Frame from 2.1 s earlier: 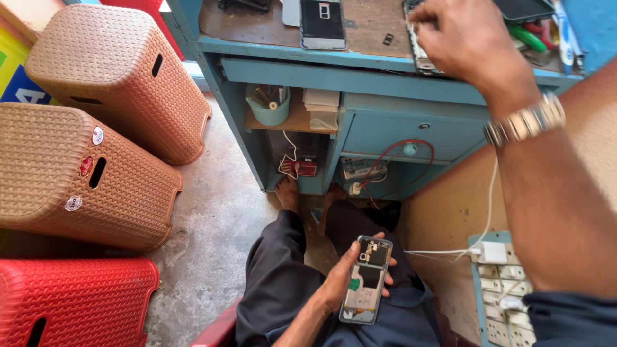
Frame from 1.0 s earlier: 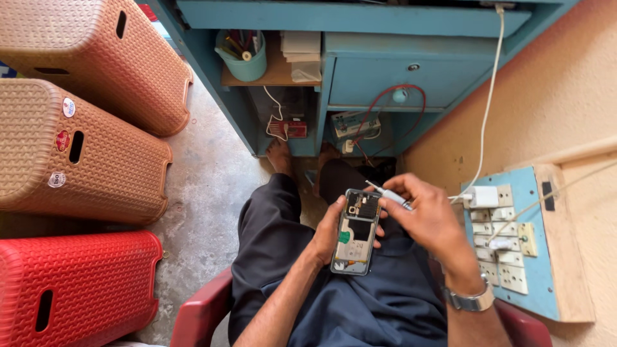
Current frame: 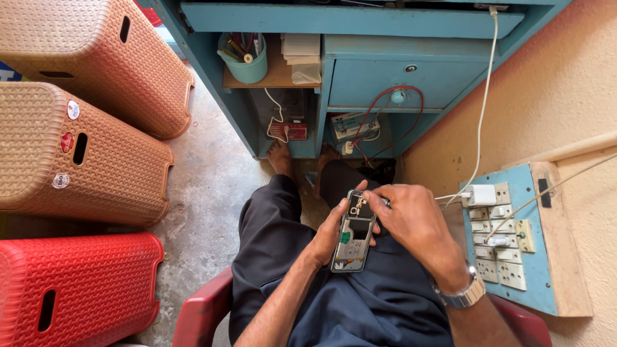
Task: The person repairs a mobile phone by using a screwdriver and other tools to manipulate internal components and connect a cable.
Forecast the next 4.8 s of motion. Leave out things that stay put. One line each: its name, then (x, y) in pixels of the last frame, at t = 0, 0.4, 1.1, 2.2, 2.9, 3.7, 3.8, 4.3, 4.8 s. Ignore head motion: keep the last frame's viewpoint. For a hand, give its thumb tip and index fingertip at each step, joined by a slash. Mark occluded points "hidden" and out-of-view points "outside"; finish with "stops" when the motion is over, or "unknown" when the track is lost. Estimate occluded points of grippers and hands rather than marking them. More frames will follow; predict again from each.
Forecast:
small silver screwdriver: (382, 200) (371, 196) hidden (374, 194) (373, 192) (402, 78) (418, 9) hidden hidden
left hand: (343, 198)/(364, 183) (340, 197)/(372, 207) (342, 197)/(374, 211) (342, 196)/(374, 203) (343, 196)/(374, 208) (341, 192)/(367, 183) stops
right hand: (368, 196)/(371, 194) (362, 200)/(360, 186) (360, 195)/(361, 188) (364, 198)/(365, 184) (364, 201)/(367, 185) (402, 90)/(404, 72) (405, 22)/(410, 8) outside unknown

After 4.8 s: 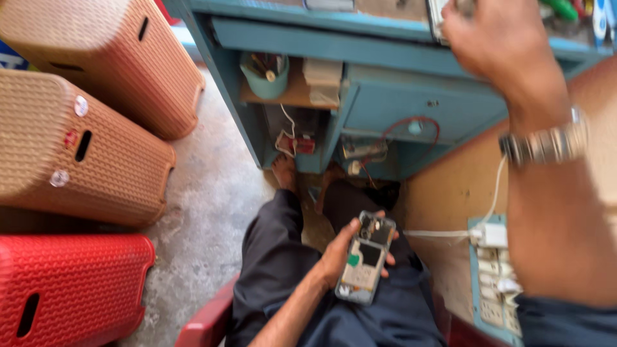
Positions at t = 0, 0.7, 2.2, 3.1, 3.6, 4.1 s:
small silver screwdriver: hidden (423, 252) (412, 247) stops

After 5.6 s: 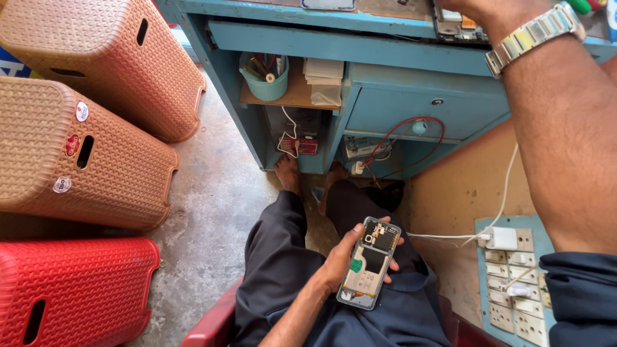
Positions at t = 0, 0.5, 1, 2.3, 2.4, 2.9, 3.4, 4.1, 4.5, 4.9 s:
left hand: (359, 222)/(388, 217) (359, 222)/(387, 218) (360, 226)/(389, 221) (360, 231)/(390, 226) (360, 231)/(389, 226) (360, 233)/(385, 225) (360, 234)/(386, 225) (358, 233)/(386, 236) (357, 233)/(388, 252) (357, 233)/(389, 254)

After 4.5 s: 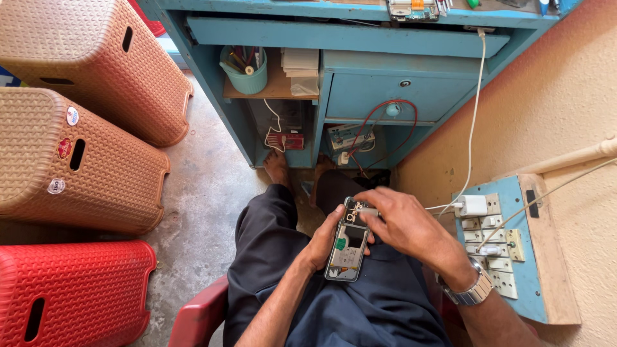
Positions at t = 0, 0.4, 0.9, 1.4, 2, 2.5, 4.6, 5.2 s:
small silver screwdriver: (370, 212) (371, 213) (372, 211) (372, 212) (369, 207) (371, 211) hidden (409, 244)
left hand: (339, 204)/(369, 220) (339, 205)/(370, 223) (340, 205)/(371, 221) (339, 204)/(371, 221) (339, 205)/(370, 222) (339, 204)/(370, 222) (343, 202)/(370, 196) (340, 203)/(369, 199)

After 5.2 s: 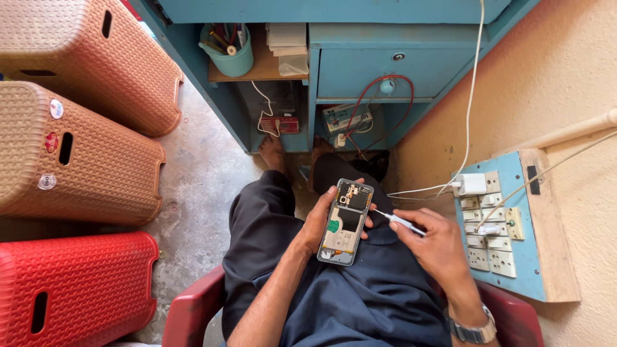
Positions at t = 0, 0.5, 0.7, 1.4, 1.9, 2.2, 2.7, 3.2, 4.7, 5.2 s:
small silver screwdriver: (402, 223) (390, 220) (389, 219) (382, 214) (373, 208) (378, 214) (378, 214) (379, 215) (378, 206) (378, 204)
right hand: (395, 226)/(397, 214) (383, 223)/(386, 210) (382, 222)/(383, 209) (375, 217)/(376, 208) (371, 214)/(373, 209) (372, 218)/(374, 212) (371, 214)/(373, 207) (370, 213)/(372, 204) (372, 207)/(374, 202) (372, 206)/(375, 200)

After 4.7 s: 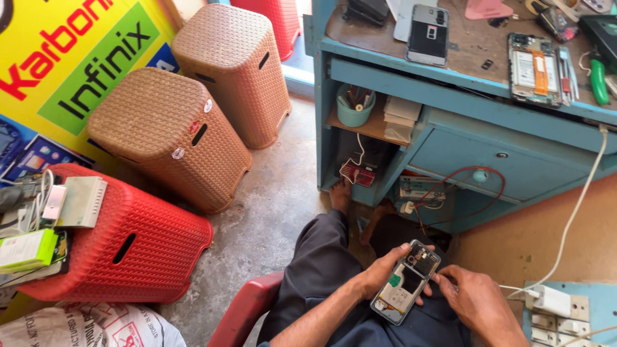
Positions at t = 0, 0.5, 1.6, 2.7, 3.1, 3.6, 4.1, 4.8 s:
small silver screwdriver: (446, 280) (447, 278) (441, 280) (453, 286) (451, 286) (452, 286) (530, 148) hidden
right hand: (441, 278)/(443, 275) (441, 277)/(444, 273) (440, 278)/(444, 277) (442, 281)/(446, 274) (440, 285)/(445, 274) (445, 288)/(448, 276) (527, 152)/(532, 146) (506, 39)/(508, 40)

